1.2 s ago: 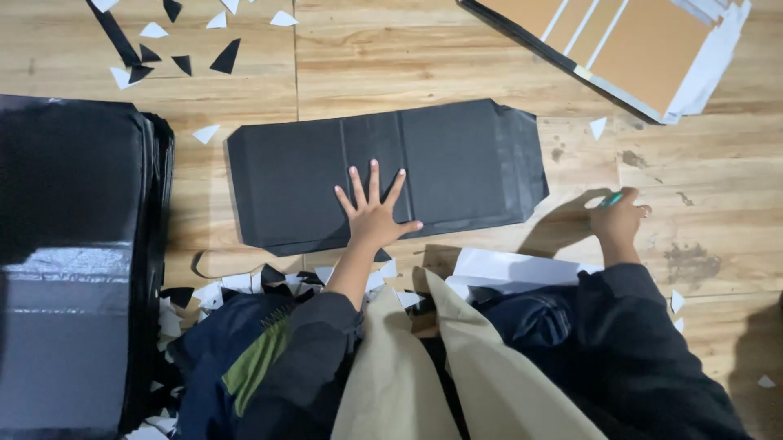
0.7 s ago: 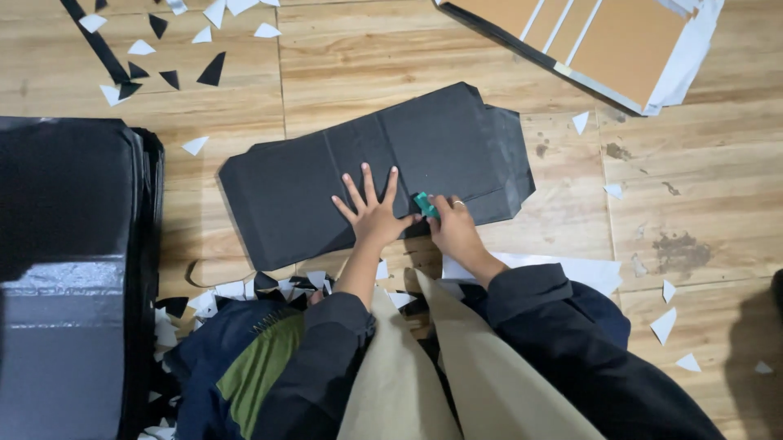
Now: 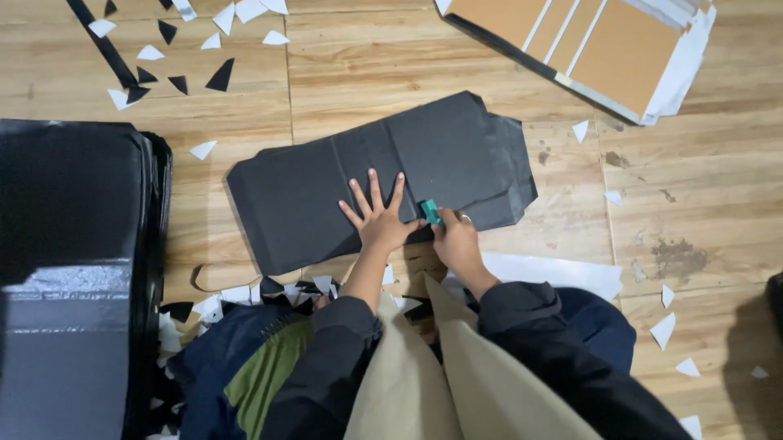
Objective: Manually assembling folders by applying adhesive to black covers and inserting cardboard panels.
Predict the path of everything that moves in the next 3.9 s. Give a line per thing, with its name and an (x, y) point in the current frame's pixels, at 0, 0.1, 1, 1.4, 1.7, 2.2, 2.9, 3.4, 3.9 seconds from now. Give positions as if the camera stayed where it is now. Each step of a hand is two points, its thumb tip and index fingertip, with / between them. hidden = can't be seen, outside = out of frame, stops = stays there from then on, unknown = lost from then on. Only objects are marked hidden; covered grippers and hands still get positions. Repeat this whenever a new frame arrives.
black folder cover: (371, 183) (364, 183) (370, 186) (369, 189) (368, 181) (383, 175) (379, 169) (384, 176) (386, 178)
small teal hand tool: (431, 213) (464, 195) (308, 256) (287, 266) (450, 193) (475, 189) (476, 186) (467, 194) (382, 217)
left hand: (423, 221)/(400, 177) (422, 221)/(398, 176) (324, 212)/(319, 182) (304, 199)/(307, 181) (321, 254)/(323, 199) (322, 234)/(330, 194) (298, 221)/(299, 227) (308, 255)/(308, 255) (305, 243)/(301, 203)
right hand: (439, 227)/(442, 216) (469, 214)/(471, 206) (330, 261)/(316, 256) (307, 263)/(301, 260) (464, 207)/(459, 193) (479, 201)/(482, 188) (480, 199)/(484, 186) (477, 204)/(473, 191) (390, 222)/(388, 213)

